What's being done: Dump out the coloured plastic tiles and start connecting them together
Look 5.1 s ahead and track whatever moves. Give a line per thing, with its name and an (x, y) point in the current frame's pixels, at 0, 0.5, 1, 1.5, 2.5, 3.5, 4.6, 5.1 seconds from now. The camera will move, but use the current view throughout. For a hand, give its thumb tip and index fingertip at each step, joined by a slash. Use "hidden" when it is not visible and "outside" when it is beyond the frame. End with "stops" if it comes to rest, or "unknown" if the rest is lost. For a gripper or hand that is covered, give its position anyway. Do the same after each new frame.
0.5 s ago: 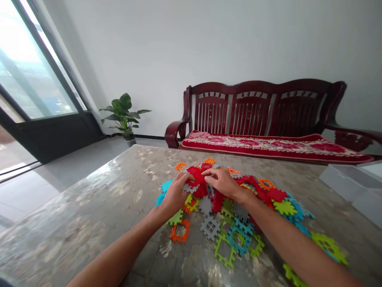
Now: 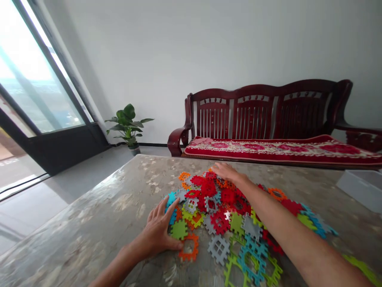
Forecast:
pile of coloured plastic tiles: (227, 219) (231, 218) (229, 218) (231, 217) (244, 226) (232, 219) (225, 213) (220, 212)
left hand: (180, 248)/(178, 201) (191, 229)/(188, 200) (192, 196)/(197, 194) (210, 178)/(207, 166) (238, 242)/(243, 207) outside (259, 226)/(246, 204) (227, 216)/(219, 195)
right hand: (211, 168)/(214, 166) (196, 185)/(197, 179) (203, 181)/(203, 184) (233, 192)/(231, 176) (302, 242)/(293, 202) (316, 215)/(307, 202) (306, 216)/(300, 201) (295, 209)/(290, 197)

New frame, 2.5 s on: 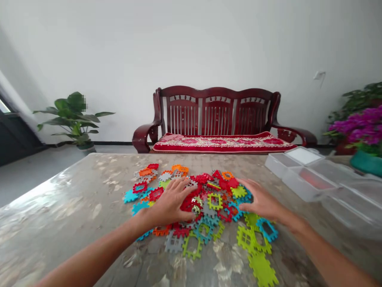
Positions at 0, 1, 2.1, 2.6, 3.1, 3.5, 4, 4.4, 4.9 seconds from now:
pile of coloured plastic tiles: (200, 203) (192, 201) (188, 198) (182, 197) (176, 197) (178, 197) (179, 197) (174, 198) (176, 197)
left hand: (193, 216)/(199, 189) (274, 271)/(271, 246) (211, 201)/(203, 187) (187, 200)/(182, 183) (162, 190)/(159, 182) (179, 175)/(176, 170) (184, 172)/(179, 165) (174, 173)/(169, 169) (171, 167)/(165, 164)
right hand: (237, 205)/(236, 180) (249, 187)/(246, 179) (244, 188)/(242, 180) (238, 185)/(237, 177) (238, 185)/(235, 178) (247, 174)/(242, 172) (247, 179)/(244, 178) (246, 182)/(243, 182) (246, 182)/(242, 182)

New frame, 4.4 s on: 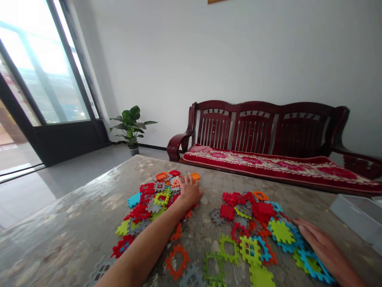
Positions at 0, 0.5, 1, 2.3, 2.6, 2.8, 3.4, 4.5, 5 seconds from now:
pile of coloured plastic tiles: (200, 219) (201, 218) (199, 219) (200, 225) (193, 224) (189, 221) (182, 217) (178, 217) (175, 220)
left hand: (202, 189)/(197, 184) (200, 183)/(194, 177) (184, 179)/(177, 176) (185, 229)/(191, 207) outside/(242, 280) outside/(223, 256) (214, 226)/(218, 215) (226, 189)/(218, 182) (208, 187)/(202, 183)
right hand: (299, 227)/(292, 225) (299, 228)/(291, 224) (298, 229)/(291, 224) (285, 221)/(278, 210) (262, 215)/(258, 206) (247, 213)/(246, 203) (254, 199)/(243, 196) (265, 204)/(259, 203) (265, 205)/(259, 204)

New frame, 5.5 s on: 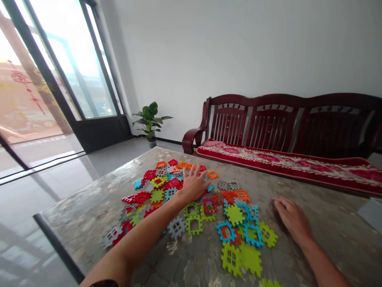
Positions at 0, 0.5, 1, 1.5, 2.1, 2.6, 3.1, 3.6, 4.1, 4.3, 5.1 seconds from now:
pile of coloured plastic tiles: (185, 206) (189, 201) (190, 200) (189, 200) (188, 199) (184, 199) (181, 198) (177, 197) (174, 197) (174, 197) (166, 195)
left hand: (210, 181)/(208, 172) (169, 204)/(172, 187) (167, 190)/(172, 182) (178, 205)/(185, 188) (174, 201)/(182, 186) (223, 235)/(231, 208) (208, 216)/(216, 201) (278, 285)/(279, 242) (261, 269)/(263, 238) (236, 256)/(248, 238) (197, 212)/(204, 211)

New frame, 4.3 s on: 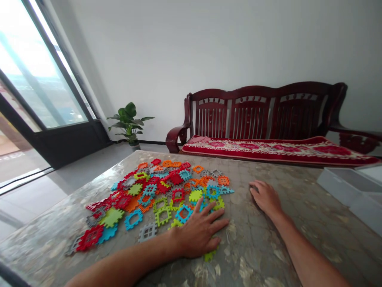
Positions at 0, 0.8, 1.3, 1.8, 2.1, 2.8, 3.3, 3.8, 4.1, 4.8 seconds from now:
pile of coloured plastic tiles: (155, 199) (147, 200) (147, 200) (147, 201) (143, 200) (146, 199) (147, 197) (148, 201) (149, 200) (144, 202)
left hand: (221, 243)/(230, 223) (182, 210)/(189, 207) (251, 195)/(246, 181) (220, 174)/(215, 168) (218, 175)/(213, 170) (225, 197)/(220, 184) (213, 200)/(211, 187) (170, 182)/(171, 177) (164, 168)/(166, 164) (203, 222)/(204, 200)

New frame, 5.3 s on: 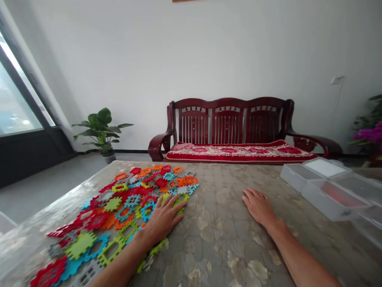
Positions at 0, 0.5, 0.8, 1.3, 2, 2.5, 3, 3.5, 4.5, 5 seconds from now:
pile of coloured plastic tiles: (125, 211) (125, 212) (126, 212) (128, 212) (127, 211) (129, 209) (129, 209) (125, 210) (129, 209) (139, 201)
left hand: (182, 215)/(186, 203) (184, 214)/(189, 201) (207, 201)/(206, 188) (203, 191)/(199, 181) (201, 191)/(201, 184) (201, 192)/(201, 183) (200, 189)/(202, 187) (189, 179)/(183, 171) (216, 186)/(213, 183) (197, 171)/(192, 167)

